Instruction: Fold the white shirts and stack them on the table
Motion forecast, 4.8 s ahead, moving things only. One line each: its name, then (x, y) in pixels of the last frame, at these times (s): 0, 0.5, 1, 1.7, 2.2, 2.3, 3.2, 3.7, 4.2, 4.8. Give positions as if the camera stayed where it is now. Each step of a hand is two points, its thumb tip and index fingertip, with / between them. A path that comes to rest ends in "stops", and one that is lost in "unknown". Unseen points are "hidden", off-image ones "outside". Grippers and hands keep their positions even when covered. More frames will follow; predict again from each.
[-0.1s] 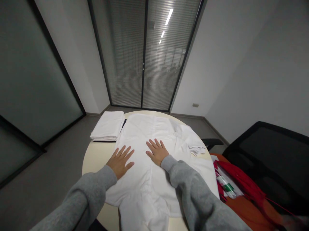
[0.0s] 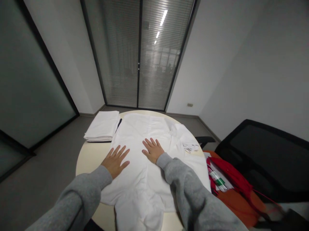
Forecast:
left hand: (129, 162)/(130, 150) (146, 160)/(146, 148) (144, 160)/(145, 149) unknown
right hand: (143, 151)/(143, 142) (149, 157)/(150, 146) (174, 170)/(181, 160) (190, 171)/(185, 162) (191, 165)/(190, 160) (193, 168)/(190, 163) (199, 165)/(198, 159) (188, 171)/(181, 163) (191, 177)/(193, 171) (212, 163)/(212, 154)

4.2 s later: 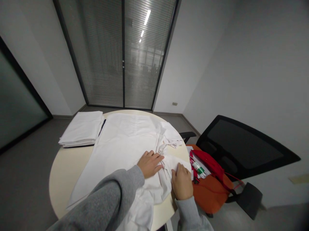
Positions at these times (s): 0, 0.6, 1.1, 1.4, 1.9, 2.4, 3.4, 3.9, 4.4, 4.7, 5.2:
white shirt: (130, 156) (131, 156) (131, 155) (134, 155) (132, 156) (139, 159) (140, 160) (139, 159) stops
left hand: (163, 167)/(164, 158) (166, 176)/(169, 163) unknown
right hand: (176, 170)/(178, 164) (191, 154)/(192, 146) (151, 159)/(148, 152) (163, 171)/(166, 155) (168, 172)/(162, 154) (185, 171)/(187, 159) (178, 182)/(169, 170) (176, 187)/(164, 176) (177, 192)/(164, 178) (162, 176)/(157, 160) (150, 155)/(150, 145)

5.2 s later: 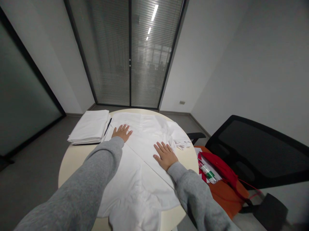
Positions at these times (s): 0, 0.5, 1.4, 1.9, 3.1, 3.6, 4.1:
white shirt: (141, 159) (141, 158) (138, 161) (136, 164) (141, 167) (142, 168) (145, 168)
left hand: (132, 132)/(130, 127) (130, 131)/(126, 124) (120, 173)/(119, 162) outside/(120, 224) (103, 155)/(105, 150) (113, 151)/(110, 143) unknown

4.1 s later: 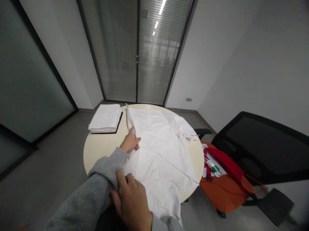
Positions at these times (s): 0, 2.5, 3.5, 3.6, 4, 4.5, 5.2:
white shirt: (156, 153) (157, 153) (158, 152) (158, 152) (160, 150) (159, 149) (158, 146)

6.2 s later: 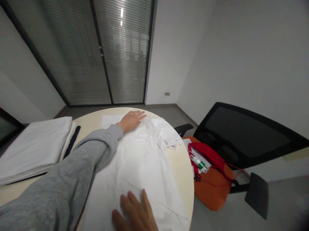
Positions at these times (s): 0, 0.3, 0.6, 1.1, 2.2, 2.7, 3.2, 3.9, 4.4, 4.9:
white shirt: (136, 171) (138, 173) (137, 175) (138, 173) (129, 172) (122, 174) (125, 172) (124, 169) (123, 167) (122, 165)
left hand: (140, 122)/(145, 116) (153, 129)/(161, 128) (157, 134)/(154, 132) (154, 131)/(158, 130) (145, 124)/(147, 127) (124, 129)/(128, 128) (128, 119)/(125, 114) (122, 121)/(124, 118) (137, 124)/(137, 118) (139, 127)/(140, 118)
right hand: (129, 218)/(124, 208) (175, 209)/(181, 195) (176, 204)/(179, 198) (178, 202)/(180, 198) unknown

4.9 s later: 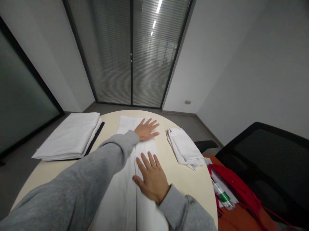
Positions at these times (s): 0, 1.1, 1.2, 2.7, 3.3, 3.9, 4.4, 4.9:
white shirt: (135, 171) (130, 210) (125, 222) (125, 206) outside (130, 187) (131, 163) (132, 158)
left hand: (157, 134)/(159, 124) outside/(135, 228) outside outside unknown
right hand: (135, 177)/(137, 158) (141, 193)/(137, 182) outside outside unknown

